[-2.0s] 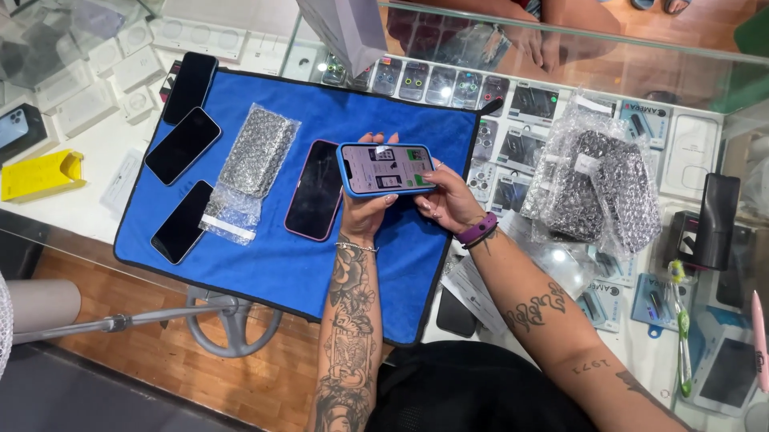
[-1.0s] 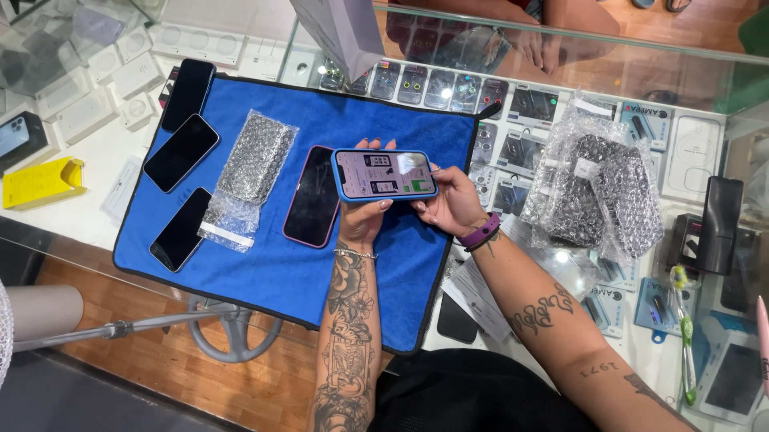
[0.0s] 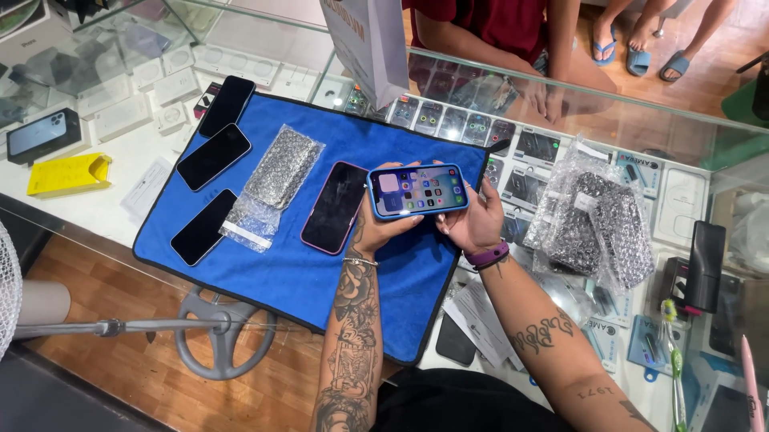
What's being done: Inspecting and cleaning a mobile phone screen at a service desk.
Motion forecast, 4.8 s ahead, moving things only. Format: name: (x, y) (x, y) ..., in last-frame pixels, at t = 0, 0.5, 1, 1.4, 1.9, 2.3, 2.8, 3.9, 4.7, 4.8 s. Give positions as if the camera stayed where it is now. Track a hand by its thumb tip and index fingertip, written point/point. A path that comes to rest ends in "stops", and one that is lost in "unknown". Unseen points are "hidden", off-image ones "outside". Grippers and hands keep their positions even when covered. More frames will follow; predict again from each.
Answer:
phone in blue case: (417, 191) (456, 123) (462, 127) (463, 131) (459, 136) stops
left hand: (424, 224)/(400, 166) (481, 140)/(431, 115) (477, 143)/(426, 125) (475, 159)/(421, 140) (415, 114)/(320, 144) (262, 249)/(251, 180) (366, 163)/(403, 125) (478, 159)/(478, 157) (580, 281)/(591, 278) (546, 267)/(550, 266)
right hand: (484, 178)/(442, 176) (491, 220)/(470, 201) (480, 303)/(475, 278) (454, 355)/(442, 336) (442, 390)/(430, 374) (449, 388)/(421, 350) (448, 387)/(439, 379) (443, 388)/(433, 389) (440, 391)/(425, 383) (440, 390)/(418, 370)

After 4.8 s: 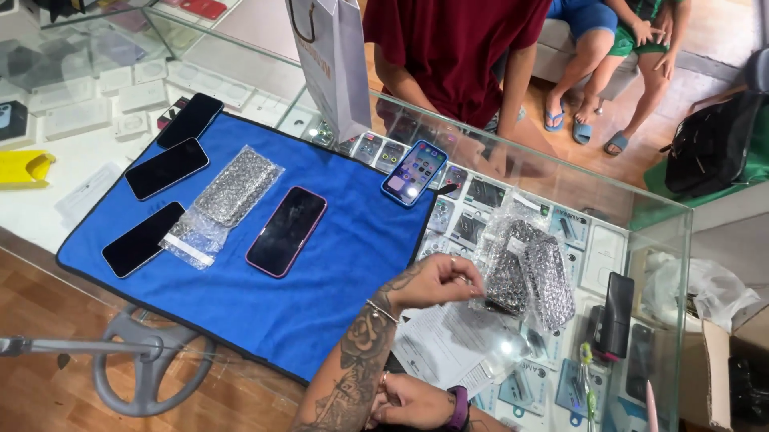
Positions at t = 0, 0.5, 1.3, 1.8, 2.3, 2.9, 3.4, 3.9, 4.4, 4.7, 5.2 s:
left hand: (477, 294)/(480, 294) (429, 257)/(436, 255) (402, 241)/(379, 250) (415, 251)/(393, 257) (412, 247)/(426, 230) (412, 248)/(431, 245) (411, 245)/(432, 236) (412, 252)/(433, 241) (422, 252)/(432, 229) (421, 255)/(442, 248) (404, 244)/(421, 238)
right hand: (371, 416)/(352, 395) (366, 406)/(345, 384) (372, 396)/(348, 375) (368, 403)/(348, 376) stops

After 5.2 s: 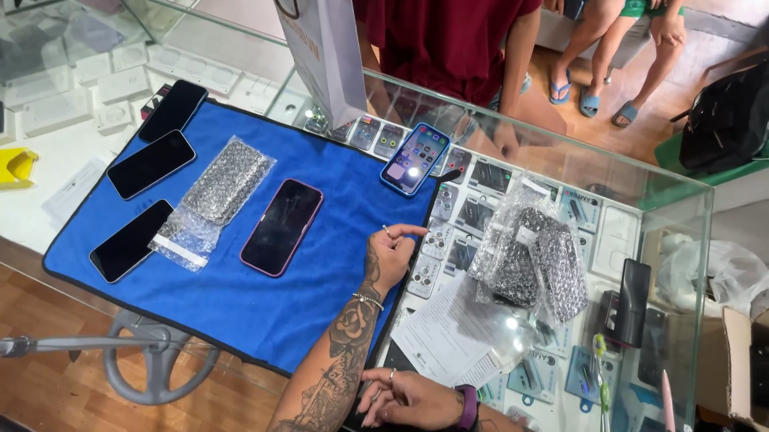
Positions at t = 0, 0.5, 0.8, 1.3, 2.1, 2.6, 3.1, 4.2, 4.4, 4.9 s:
phone in blue case: (415, 158) (415, 158) (415, 163) (433, 135) (430, 134) (430, 134) (430, 134) (430, 134) hidden hidden
phone in pink case: (282, 227) (282, 227) (282, 227) (282, 227) (282, 227) (276, 235) (329, 278) (428, 323) (432, 323) (443, 312)
silver phone part in bubble wrap: (216, 197) (216, 197) (216, 197) (216, 197) (216, 197) (216, 197) (216, 197) (244, 209) (264, 243) (269, 263)
left hand: (408, 242)/(426, 235) (412, 220)/(373, 185) (421, 199)/(366, 160) (442, 166)/(384, 132) (363, 380)/(354, 338) (294, 283)/(237, 241) (357, 322)/(292, 283) (264, 213)/(208, 194) (283, 261)/(234, 231) (277, 288)/(238, 255)
right hand: (378, 411)/(355, 377) (376, 413)/(354, 377) (378, 414)/(357, 380) (379, 421)/(366, 403) (381, 404)/(365, 393) (382, 382)/(405, 401) (353, 274)/(344, 263) (460, 323)/(458, 299) (448, 325)/(446, 300) (437, 347)/(461, 296)

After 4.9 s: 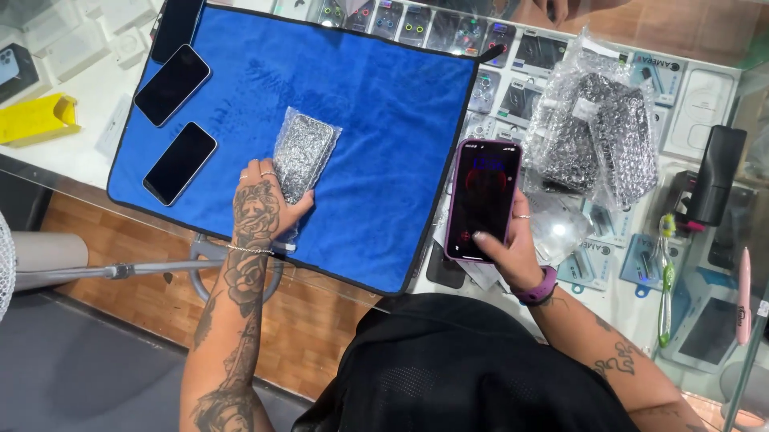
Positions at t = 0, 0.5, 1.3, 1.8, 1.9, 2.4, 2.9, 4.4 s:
silver phone part in bubble wrap: (300, 168) (284, 158) (273, 168) stops
left hand: (313, 194)/(270, 164) (300, 181)/(245, 147) (488, 278)/(483, 216) (462, 280)/(442, 208) (458, 267)/(432, 200) (441, 220)/(442, 189) (446, 218)/(446, 198) (473, 270)/(453, 186)
right hand: (479, 236)/(503, 182) (500, 233)/(505, 182) (503, 219)/(496, 181) (511, 217)/(494, 178) (509, 217)/(494, 178) (528, 210)/(513, 171) (526, 221)/(515, 184) (536, 211)/(512, 181)

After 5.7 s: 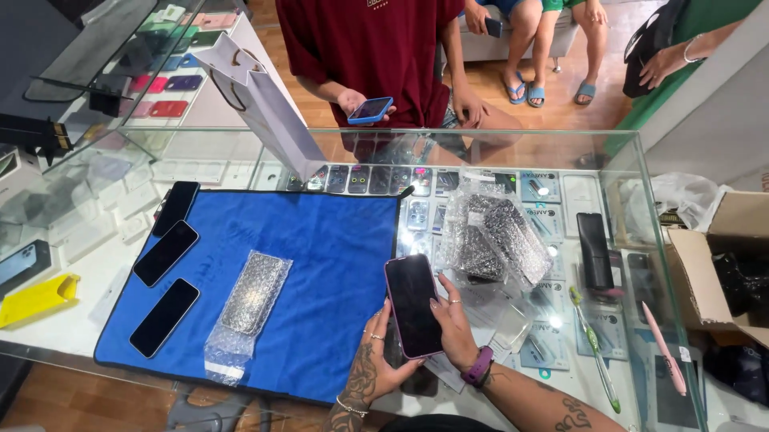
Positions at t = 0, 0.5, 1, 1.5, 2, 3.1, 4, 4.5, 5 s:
left hand: (424, 355)/(386, 297) (425, 356)/(390, 301) (421, 359)/(403, 308) (419, 356)/(403, 311) (406, 344)/(397, 313) (413, 342)/(398, 308) (460, 299)/(420, 267) (498, 254)/(467, 229) (492, 255)/(463, 228)
right hand: (432, 299)/(434, 273) (418, 316)/(437, 273) (392, 360)/(388, 313) (669, 262)/(765, 233) (609, 285)/(691, 249) (504, 389)/(483, 370) (558, 388)/(559, 385) (524, 266)/(521, 241) (513, 260)/(526, 227)

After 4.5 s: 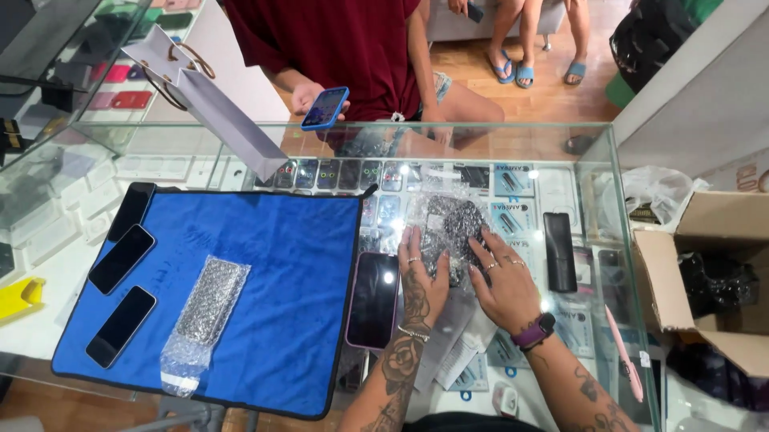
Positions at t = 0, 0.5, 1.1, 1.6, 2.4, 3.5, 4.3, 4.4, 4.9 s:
black screen in bubble wrap: (467, 233) (467, 235) (479, 245) (493, 249) (495, 252) (498, 319) stops
bubble-wrapped parts with white label: (435, 228) (434, 231) (430, 237) (439, 236) (452, 240) stops
left hand: (448, 253)/(417, 226) (441, 253)/(413, 226) (433, 253)/(407, 226) (443, 254)/(402, 228) (449, 271)/(417, 242) (489, 321)/(473, 335) (495, 321)/(470, 342) stops
right hand: (472, 265)/(471, 239) (463, 258)/(479, 223) (473, 237)/(492, 225) (510, 239)/(511, 238) (517, 243)/(516, 238) (496, 305)/(507, 284) (496, 304)/(498, 295) (495, 303)/(496, 300) (501, 301)/(499, 294)

